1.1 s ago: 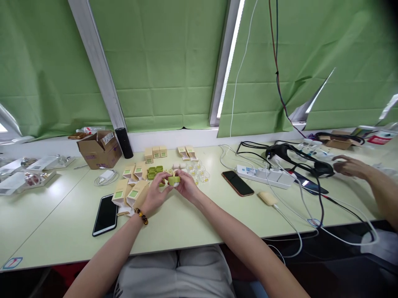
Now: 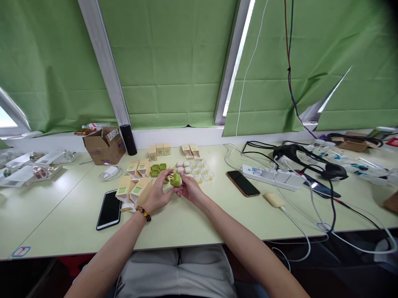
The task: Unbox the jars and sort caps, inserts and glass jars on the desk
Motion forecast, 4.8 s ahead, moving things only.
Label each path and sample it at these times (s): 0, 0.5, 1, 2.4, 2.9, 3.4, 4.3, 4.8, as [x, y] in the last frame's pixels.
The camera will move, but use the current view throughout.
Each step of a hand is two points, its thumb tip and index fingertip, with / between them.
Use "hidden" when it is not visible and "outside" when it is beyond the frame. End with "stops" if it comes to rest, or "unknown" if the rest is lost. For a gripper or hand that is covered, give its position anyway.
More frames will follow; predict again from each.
left hand: [176, 187]/[174, 172] [170, 183]/[167, 180] [169, 182]/[170, 171] [167, 179]/[171, 176] [168, 177]/[171, 176] [171, 180]/[170, 168] [174, 184]/[177, 173] [172, 184]/[177, 175]
right hand: [180, 171]/[175, 180] [170, 183]/[172, 176] [175, 182]/[171, 174] [174, 182]/[168, 175] [173, 182]/[169, 173] [173, 182]/[172, 172] [177, 178]/[171, 173] [177, 180]/[171, 173]

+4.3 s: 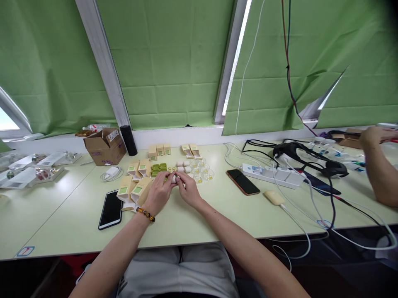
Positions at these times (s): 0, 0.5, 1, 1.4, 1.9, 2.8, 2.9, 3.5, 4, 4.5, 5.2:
green square cap: hidden hidden hidden [172, 180] [179, 173] [166, 196] [166, 198] [168, 201] [172, 191] [186, 172] [177, 174]
white rounded insert: [174, 179] [174, 180] [173, 181] [170, 178] [159, 170] [159, 168] [164, 170] [182, 175] [183, 177] hidden hidden
left hand: [174, 184]/[177, 173] [173, 183]/[177, 175] [172, 183]/[176, 176] [170, 181]/[172, 174] [160, 172]/[159, 167] [158, 168]/[157, 164] [165, 171]/[162, 165] [183, 178]/[183, 173] [180, 177]/[181, 178] [179, 176]/[180, 171] [175, 180]/[176, 169]
right hand: [177, 177]/[171, 173] [177, 179]/[171, 173] [176, 178]/[171, 175] [173, 185]/[171, 174] [179, 177]/[179, 169] [167, 200]/[165, 191] [166, 203]/[164, 195] [168, 204]/[165, 198] [175, 191]/[170, 188] [191, 169]/[185, 169] [181, 177]/[179, 169]

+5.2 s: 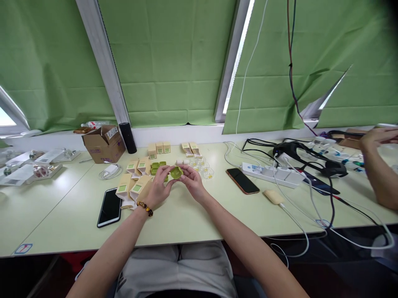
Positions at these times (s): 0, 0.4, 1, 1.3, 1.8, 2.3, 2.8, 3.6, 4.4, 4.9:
left hand: [174, 179]/[175, 167] [170, 179]/[175, 168] [169, 177]/[168, 167] [174, 179]/[174, 170] [171, 177]/[173, 174] [170, 176]/[171, 177] [171, 177]/[170, 179] [170, 176]/[168, 168] [175, 181]/[171, 169] [177, 183]/[175, 173]
right hand: [181, 176]/[179, 168] [175, 179]/[175, 167] [183, 179]/[182, 168] [177, 183]/[178, 171] [175, 183]/[177, 171] [174, 183]/[176, 171] [174, 183]/[175, 172] [180, 177]/[182, 165] [180, 175]/[179, 169] [181, 176]/[174, 176]

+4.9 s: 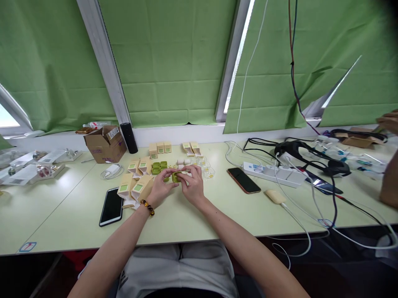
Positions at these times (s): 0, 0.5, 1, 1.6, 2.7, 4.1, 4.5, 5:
green square cap: [175, 178] [176, 179] [175, 175] [155, 172] [155, 173] [155, 178] stops
small pale yellow clip: hidden hidden hidden [181, 174] [172, 174] hidden hidden hidden
left hand: [178, 183]/[177, 172] [179, 184]/[179, 173] [176, 180]/[176, 171] [164, 173]/[161, 163] [157, 176]/[156, 170] [152, 180]/[153, 179] [151, 179]/[152, 178] [148, 185]/[145, 179]
right hand: [182, 176]/[175, 175] [181, 177]/[177, 179] [182, 176]/[179, 178] [184, 170]/[180, 172] [176, 178]/[172, 180] [169, 190]/[166, 187] stops

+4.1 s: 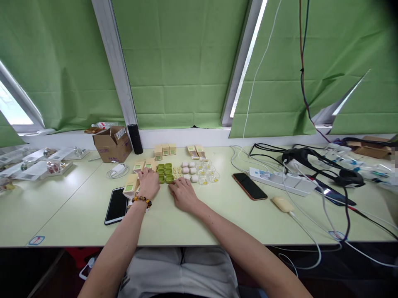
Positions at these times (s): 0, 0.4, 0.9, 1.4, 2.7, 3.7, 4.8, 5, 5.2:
small beige carton with green label: [158, 152] [158, 152] [158, 152] [158, 152] [158, 152] [158, 152] [182, 179] stops
left hand: [157, 182]/[157, 180] [156, 180]/[157, 179] [152, 186]/[150, 180] [152, 183]/[149, 179] [168, 160]/[169, 156] [172, 155]/[174, 148] [180, 172]/[175, 170] [178, 176]/[175, 172] [180, 181]/[177, 171]
right hand: [173, 192]/[171, 189] [173, 191]/[171, 189] [174, 192]/[172, 190] [174, 192]/[172, 190] [173, 191]/[172, 191] [168, 197]/[168, 196] [185, 192]/[187, 166] [184, 192]/[183, 171] [184, 189]/[185, 171]

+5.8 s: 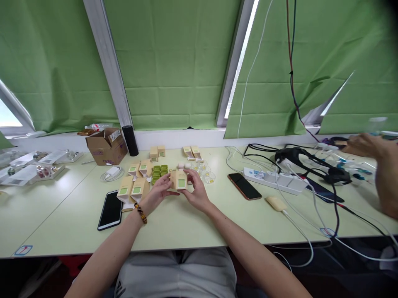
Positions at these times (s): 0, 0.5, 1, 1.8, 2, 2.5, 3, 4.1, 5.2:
left hand: [173, 182]/[176, 174] [179, 188]/[172, 176] [174, 188]/[173, 181] [170, 189]/[181, 178] [169, 189]/[181, 178] [174, 190]/[183, 179] [175, 190]/[180, 177] [176, 187]/[178, 174] [173, 187]/[182, 176]
right hand: [180, 188]/[183, 171] [183, 185]/[184, 169] [183, 188]/[185, 172] [181, 186]/[184, 173] [181, 189]/[183, 173] [180, 189]/[184, 172] [181, 185]/[185, 173] [198, 176]/[192, 173] [188, 181]/[183, 181]

